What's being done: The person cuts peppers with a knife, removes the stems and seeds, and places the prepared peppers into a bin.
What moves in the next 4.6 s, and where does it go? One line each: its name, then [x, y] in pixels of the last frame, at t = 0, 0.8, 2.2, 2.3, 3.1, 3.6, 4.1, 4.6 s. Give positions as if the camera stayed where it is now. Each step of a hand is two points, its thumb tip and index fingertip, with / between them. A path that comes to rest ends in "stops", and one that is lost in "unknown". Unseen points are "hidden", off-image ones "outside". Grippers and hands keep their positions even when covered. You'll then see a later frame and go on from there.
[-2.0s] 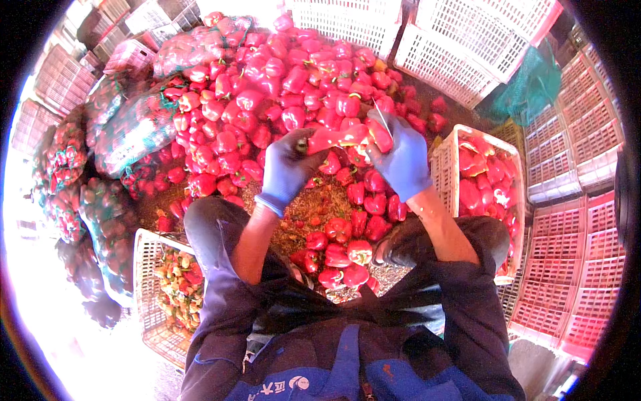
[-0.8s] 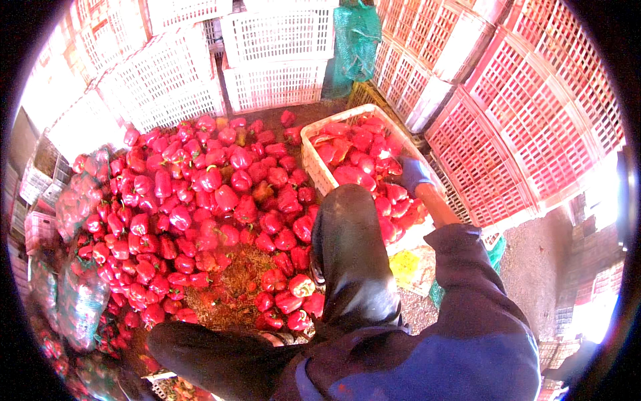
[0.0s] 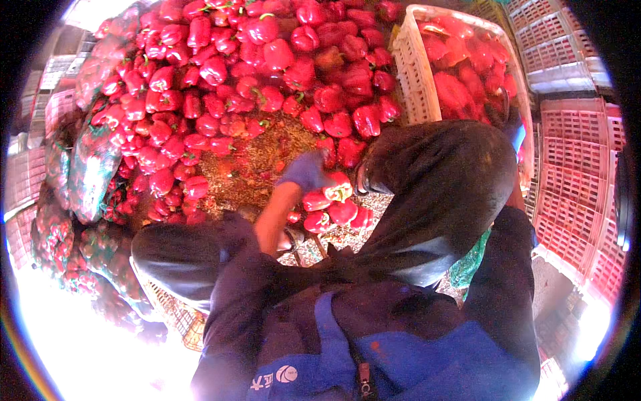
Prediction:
curved knife with wooden handle: [506, 103] [501, 151] [190, 79] [187, 92] [225, 51] [212, 72] [234, 64] [242, 50]
yellow-orange bell pepper: [338, 187] [319, 129] [108, 128] [107, 129] [116, 124] [180, 109] [200, 110] [218, 105]
left hand: [331, 184]/[324, 149] [297, 127]/[312, 118] [137, 135]/[123, 92] [143, 135]/[124, 93] [120, 132]/[120, 99] [200, 116]/[195, 71] [220, 123]/[200, 78] [235, 117]/[182, 78]
right hand: [486, 110]/[501, 103] [492, 165]/[506, 156] [205, 113]/[197, 86] [202, 122]/[191, 93] [224, 86]/[225, 64] [210, 133]/[202, 64] [235, 111]/[226, 71] [242, 96]/[243, 69]

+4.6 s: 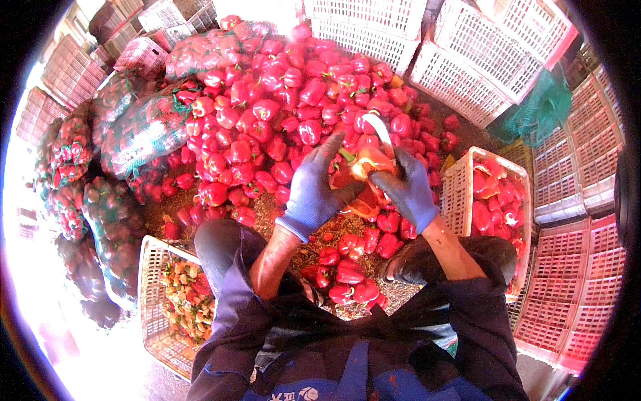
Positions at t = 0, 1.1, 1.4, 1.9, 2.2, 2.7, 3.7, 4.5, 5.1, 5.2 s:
curved knife with wooden handle: [387, 143] [398, 142] [414, 135] [389, 126] [434, 133] [589, 190] [504, 197] [508, 193] [398, 113] [394, 112]
yellow-orange bell pepper: [367, 172] [364, 183] [373, 170] [349, 173] [404, 138] [568, 180] [491, 200] hidden hidden hidden
green pepper stem with core: hidden [208, 150] [140, 263] hidden hidden hidden hidden hidden hidden hidden
orange pepper piece: hidden hidden hidden hidden [393, 199] [433, 160] hidden hidden hidden hidden
red bell pepper: hidden hidden hidden hidden hidden hidden hidden [404, 149] [353, 121] [348, 120]
left hand: [360, 185]/[339, 135] [225, 150]/[212, 146] [140, 258]/[126, 257] [320, 186]/[317, 161] [377, 202]/[380, 193] [427, 147]/[426, 137] [364, 216]/[361, 196] [406, 162]/[402, 132] [370, 138]/[340, 95] [364, 138]/[336, 96]
right hand: [375, 174]/[378, 156] [380, 177]/[379, 156] [397, 164]/[392, 141] [372, 167]/[372, 142] [412, 143]/[410, 136] [568, 191]/[573, 188] [486, 203]/[498, 205] [499, 199]/[502, 201] [389, 114]/[381, 108] [381, 115]/[377, 107]

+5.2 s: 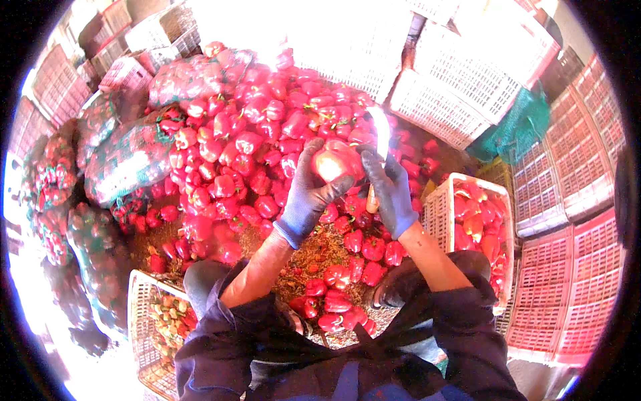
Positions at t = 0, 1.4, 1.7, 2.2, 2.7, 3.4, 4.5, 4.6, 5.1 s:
curved knife with wooden handle: [381, 152] [374, 173] [368, 181] [377, 184] [403, 166] [390, 169] [407, 162] [409, 163] [456, 139]
red bell pepper: [337, 162] [305, 158] [347, 190] [348, 203] [358, 185] [354, 177] [370, 181] [372, 178] [414, 151]
left hand: [353, 182]/[325, 137] [286, 148]/[297, 140] [349, 186]/[347, 166] [346, 207]/[354, 185] [330, 184]/[348, 174] [339, 189]/[336, 165] [365, 210]/[361, 198] [365, 209]/[362, 201] [310, 178]/[313, 181]
right hand: [369, 157]/[364, 147] [357, 189]/[366, 174] [344, 219]/[357, 159] [351, 228]/[354, 179] [375, 182]/[374, 176] [358, 191]/[365, 168] [379, 180]/[393, 157] [383, 178]/[395, 158] [419, 154]/[427, 146]

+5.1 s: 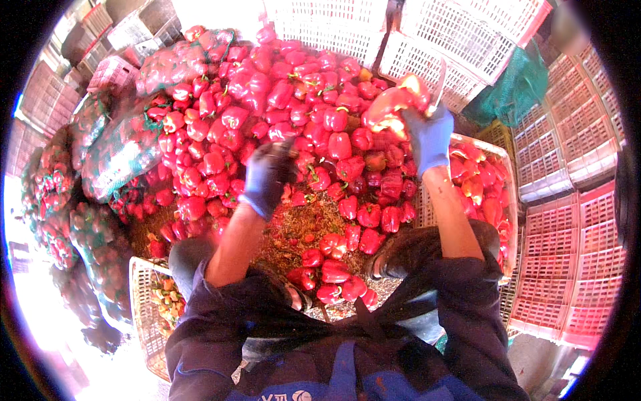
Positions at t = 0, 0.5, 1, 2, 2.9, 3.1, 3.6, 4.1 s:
curved knife with wooden handle: [439, 90] [522, 105] [495, 174] [477, 141] [501, 156] [497, 153] [494, 155] [479, 106]
red bell pepper: [395, 105] [494, 118] [489, 178] hidden hidden hidden hidden hidden
red-orange bell pepper: [349, 208] [349, 208] [349, 208] [349, 208] [349, 208] [349, 208] [343, 203] [310, 105]
left hand: [287, 143]/[290, 145] [267, 133]/[269, 125] [166, 144]/[170, 136] [180, 145]/[186, 146] [201, 175]/[192, 156] [331, 196]/[329, 173] [344, 203]/[329, 196] [311, 125]/[302, 92]
right hand: [400, 108]/[409, 100] [503, 113]/[517, 108] [487, 184]/[497, 174] [484, 162]/[486, 159] [491, 157]/[495, 160] [487, 156]/[492, 158] [486, 158]/[491, 159] [467, 111]/[469, 104]

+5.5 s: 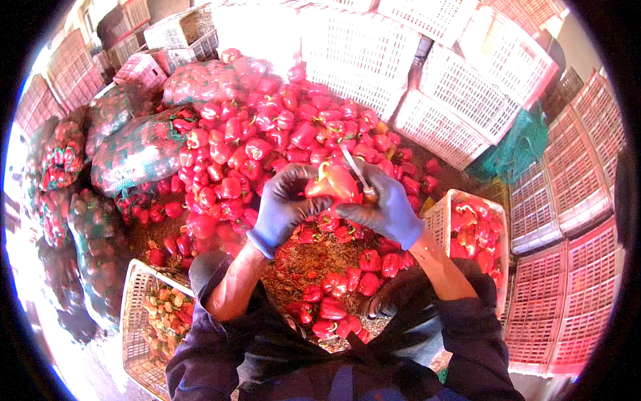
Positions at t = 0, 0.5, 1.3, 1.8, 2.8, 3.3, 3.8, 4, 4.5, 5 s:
curved knife with wooden handle: [359, 175] [379, 172] [368, 177] [357, 181] [529, 196] hidden hidden hidden [454, 204] [456, 200]
red-orange bell pepper: [334, 184] [342, 199] [340, 192] [341, 193] [516, 202] hidden hidden hidden hidden hidden
green pepper stem: hidden hidden hidden hidden [247, 158] [222, 161] [145, 266] hidden hidden hidden
large red-orange bell pepper: [335, 284] [335, 284] [335, 284] [335, 284] [335, 284] [335, 284] [335, 284] [335, 284] [335, 284] [347, 275]
left hand: [328, 203]/[320, 175] [322, 208]/[325, 182] [328, 208]/[326, 180] [332, 205]/[328, 184] [250, 161]/[251, 154] [224, 164]/[228, 156] [150, 263]/[144, 254] [140, 261]/[131, 248] [342, 283]/[335, 258] [348, 281]/[336, 261]
right hand: [342, 209]/[348, 164] [357, 204]/[351, 179] [344, 203]/[350, 180] [342, 206]/[350, 180] [516, 212]/[529, 204] [509, 260]/[514, 254] [495, 246]/[500, 247] [505, 234]/[506, 233] [462, 173]/[453, 169] [457, 174]/[449, 170]

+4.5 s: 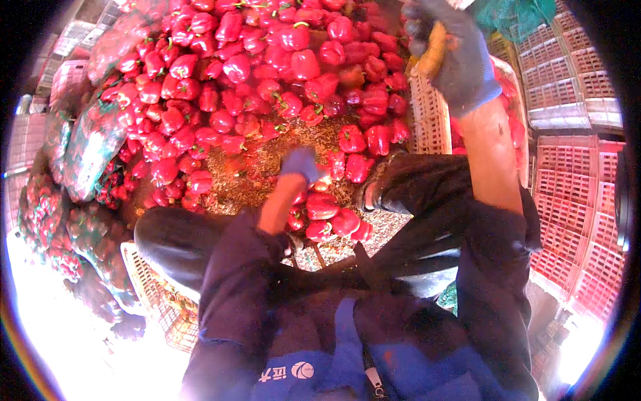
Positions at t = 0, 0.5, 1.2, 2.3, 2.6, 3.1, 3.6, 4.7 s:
curved knife with wooden handle: [433, 48] [433, 41] [364, 32] [292, 39] [274, 73] [305, 47] [306, 52] [308, 30]
large red-orange bell pepper: [319, 180] [326, 163] [299, 31] [175, 93] [223, 110] [234, 123] [237, 124] [249, 118]
left hand: [322, 175]/[307, 147] [331, 169]/[311, 149] [330, 96]/[272, 11] [173, 105]/[187, 67] [244, 122]/[238, 78] [251, 120]/[247, 88] [216, 101]/[242, 88] [256, 132]/[260, 79]
right hand: outside outside [346, 21]/[329, 25] [255, 108]/[261, 37] [255, 136]/[251, 69] [261, 135]/[262, 93] [263, 102]/[257, 87] [265, 82]/[263, 71]

